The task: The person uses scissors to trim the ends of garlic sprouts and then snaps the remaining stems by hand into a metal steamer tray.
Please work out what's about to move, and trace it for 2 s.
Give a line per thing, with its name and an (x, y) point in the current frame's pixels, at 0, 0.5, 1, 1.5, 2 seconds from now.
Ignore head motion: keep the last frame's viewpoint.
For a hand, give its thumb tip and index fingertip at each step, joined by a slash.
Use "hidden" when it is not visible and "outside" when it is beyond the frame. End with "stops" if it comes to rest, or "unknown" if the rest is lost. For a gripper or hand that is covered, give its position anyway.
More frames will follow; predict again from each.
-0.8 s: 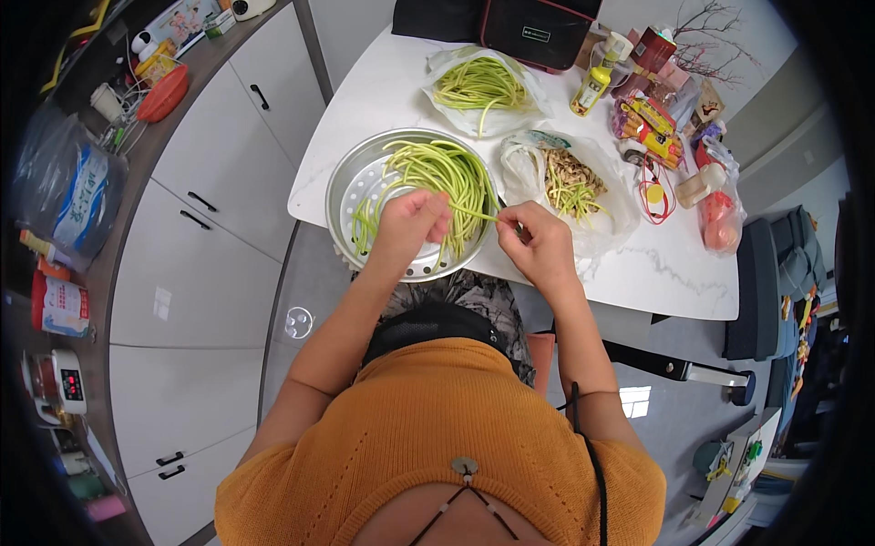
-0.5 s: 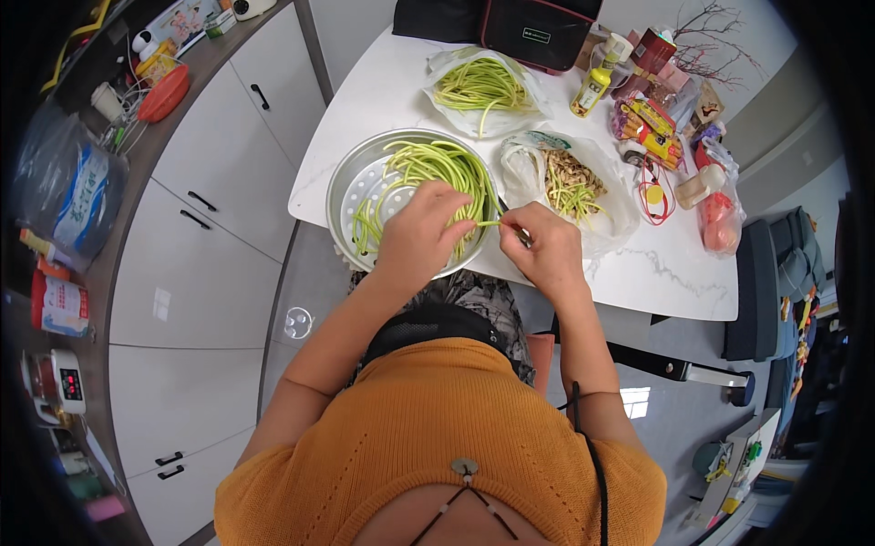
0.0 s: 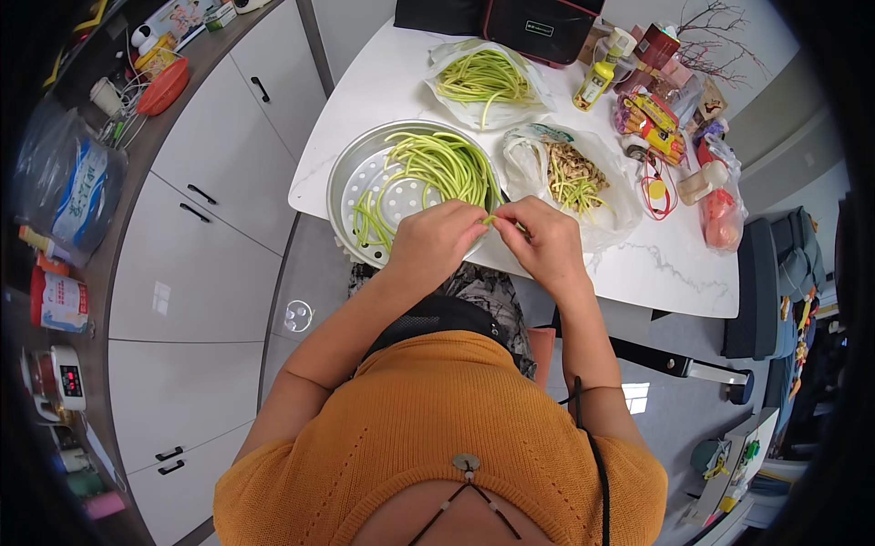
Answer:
green garlic sprout: (488, 218) (487, 219) (487, 220) (487, 218) (503, 209)
right hand: (501, 225)/(504, 217) (501, 221)/(507, 215) (492, 226)/(489, 231) (495, 221)/(489, 239) (530, 208)/(511, 226)

